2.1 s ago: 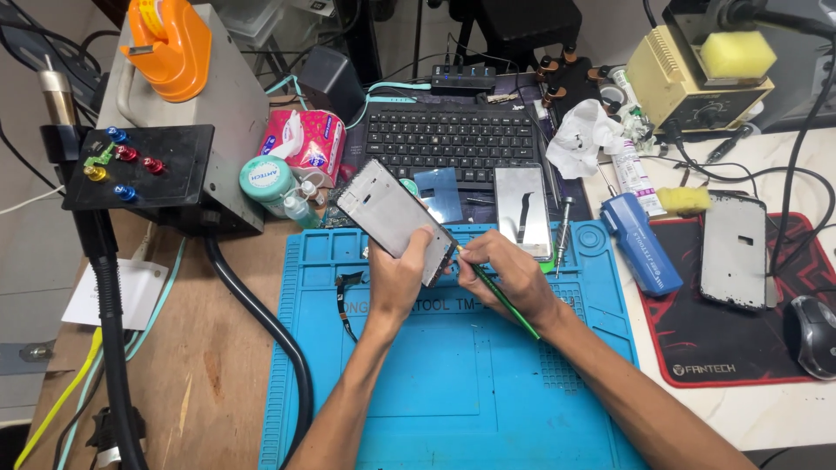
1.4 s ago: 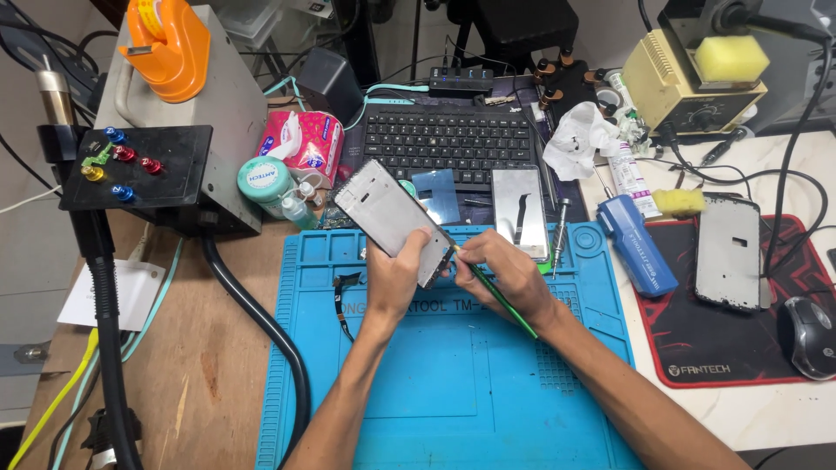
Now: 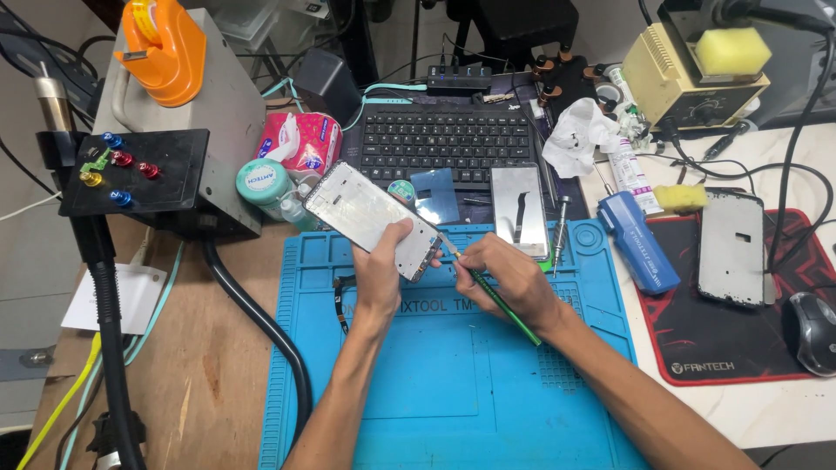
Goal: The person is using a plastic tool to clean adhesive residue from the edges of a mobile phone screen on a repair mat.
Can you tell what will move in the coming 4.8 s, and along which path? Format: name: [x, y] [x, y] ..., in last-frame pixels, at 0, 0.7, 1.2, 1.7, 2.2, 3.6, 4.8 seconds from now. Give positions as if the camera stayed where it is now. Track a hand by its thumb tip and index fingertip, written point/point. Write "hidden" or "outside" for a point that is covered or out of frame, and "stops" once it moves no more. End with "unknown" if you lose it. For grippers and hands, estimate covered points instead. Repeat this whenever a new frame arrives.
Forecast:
silver phone screen frame with black edges: [372, 219] [382, 221] [383, 222] [391, 224] [378, 222] [377, 222] [388, 224]

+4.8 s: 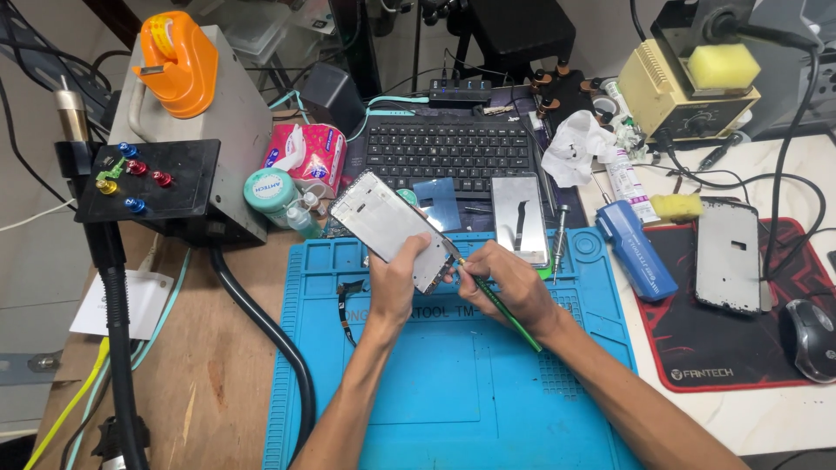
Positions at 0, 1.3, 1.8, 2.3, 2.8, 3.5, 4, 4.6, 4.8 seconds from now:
left hand: [440, 238]/[422, 215] [438, 236]/[422, 218] [436, 234]/[417, 211] [440, 237]/[423, 212] [437, 241]/[419, 217] [413, 230]/[417, 220] [436, 231]/[418, 216] [433, 232]/[416, 215] [439, 239]/[422, 221]

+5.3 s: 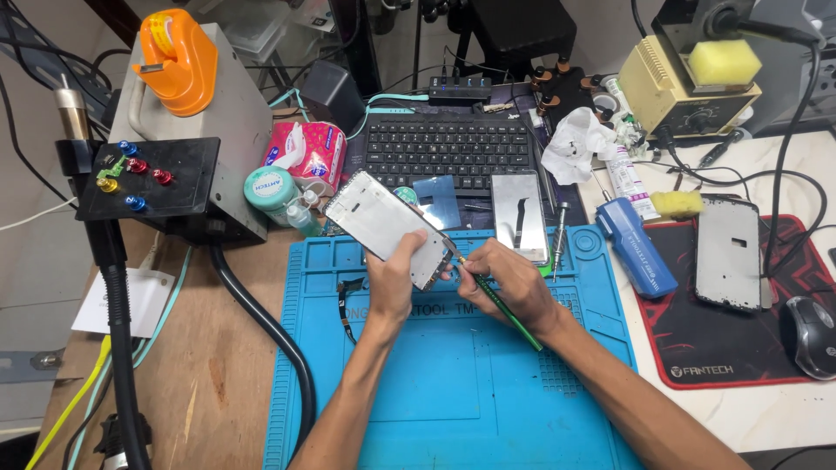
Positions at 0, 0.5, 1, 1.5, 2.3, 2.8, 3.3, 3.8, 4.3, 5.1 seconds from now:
silver phone screen frame with black edges: [388, 230] [398, 232] [400, 233] [398, 231] [422, 231] [423, 232] [433, 231] [404, 225] [381, 223] [386, 223]
green-handled scraper tool: [498, 300] [495, 298] [494, 298] [498, 290] [504, 281] [495, 285] [490, 283] [491, 283] [494, 277] [491, 300]
left hand: [441, 234]/[420, 212] [441, 238]/[427, 219] [442, 241]/[428, 223] [446, 236]/[424, 214] [454, 243]/[459, 244] [455, 249]/[463, 255] [449, 247]/[454, 270] [434, 238]/[433, 231] [416, 221]/[421, 217] [437, 223]/[418, 204]
right hand: [458, 266]/[465, 274] [457, 264]/[463, 271] [453, 265]/[459, 272] [463, 257]/[463, 252] [461, 243]/[459, 237] [464, 243]/[463, 243] [463, 245]/[464, 247] [462, 244]/[464, 249] [463, 241]/[462, 242] [452, 271]/[452, 266]

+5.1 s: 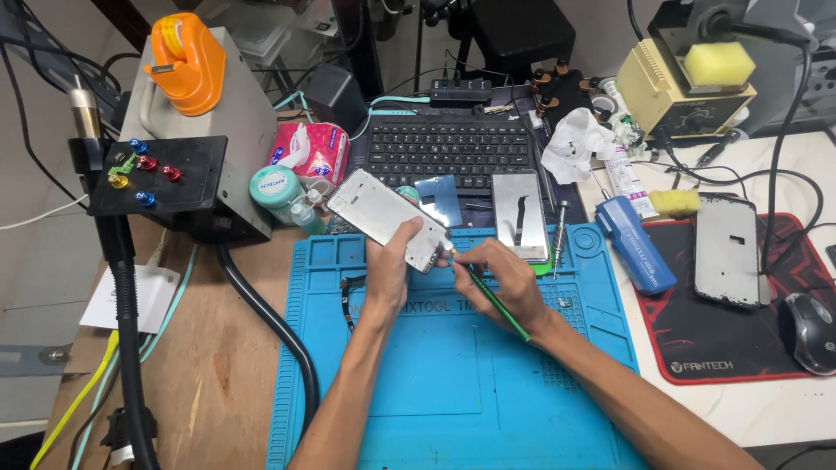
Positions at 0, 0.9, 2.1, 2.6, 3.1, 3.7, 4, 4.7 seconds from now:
silver phone screen frame with black edges: [387, 219] [415, 218] [400, 223] [409, 230] [415, 233] [414, 228] [418, 232] [420, 235]
green-handled scraper tool: [490, 295] [519, 269] [509, 296] [510, 294] [508, 294] stops
left hand: [436, 218]/[418, 201] [469, 219]/[454, 226] [442, 214]/[445, 216] [463, 233]/[442, 217] [454, 236]/[440, 222] [435, 216]/[429, 207] [442, 224]/[431, 209] [443, 226]/[433, 211]
right hand: [451, 266]/[452, 262] [466, 234]/[468, 224] [478, 270]/[481, 270] stops

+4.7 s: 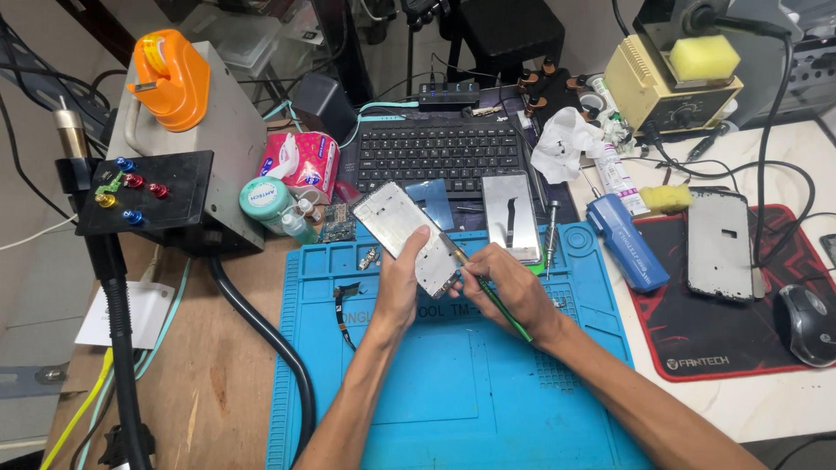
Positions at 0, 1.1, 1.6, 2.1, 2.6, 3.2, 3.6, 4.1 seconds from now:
left hand: [430, 229]/[421, 214] [426, 231]/[417, 215] [433, 232]/[424, 216] [426, 230]/[417, 215] [435, 233]/[427, 216] [413, 225]/[400, 210] [424, 227]/[409, 211] [419, 229]/[407, 213]

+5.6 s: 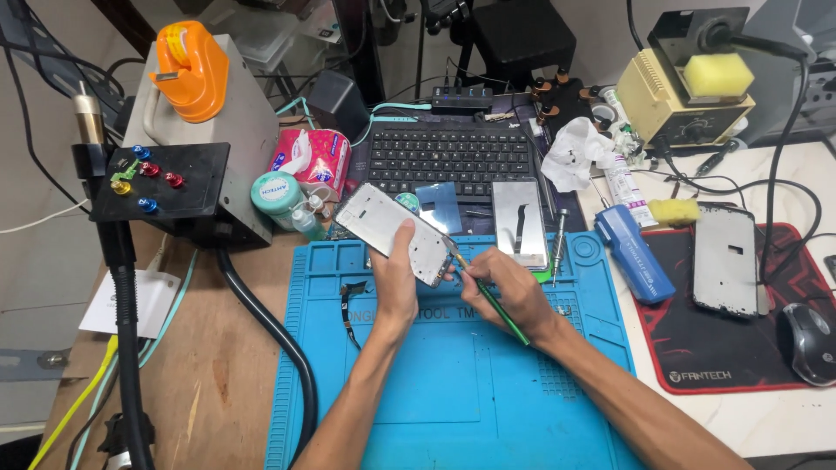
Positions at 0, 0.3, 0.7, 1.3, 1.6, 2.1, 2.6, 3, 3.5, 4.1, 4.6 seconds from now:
silver phone screen frame with black edges: [395, 234] [402, 236] [411, 239] [408, 236] [406, 234] [407, 234] [417, 236] [414, 235] [410, 234] [407, 231] [418, 237]
green-handled scraper tool: [489, 298] [493, 300] [495, 300] [499, 295] [502, 302] stops
left hand: [420, 222]/[405, 210] [429, 226]/[418, 213] [437, 233]/[422, 215] [432, 229]/[434, 219] [430, 224]/[432, 222] [430, 221]/[429, 225] [456, 230]/[452, 241] [455, 226]/[448, 235] [439, 225]/[437, 233] [434, 221]/[429, 226] [456, 230]/[450, 237]

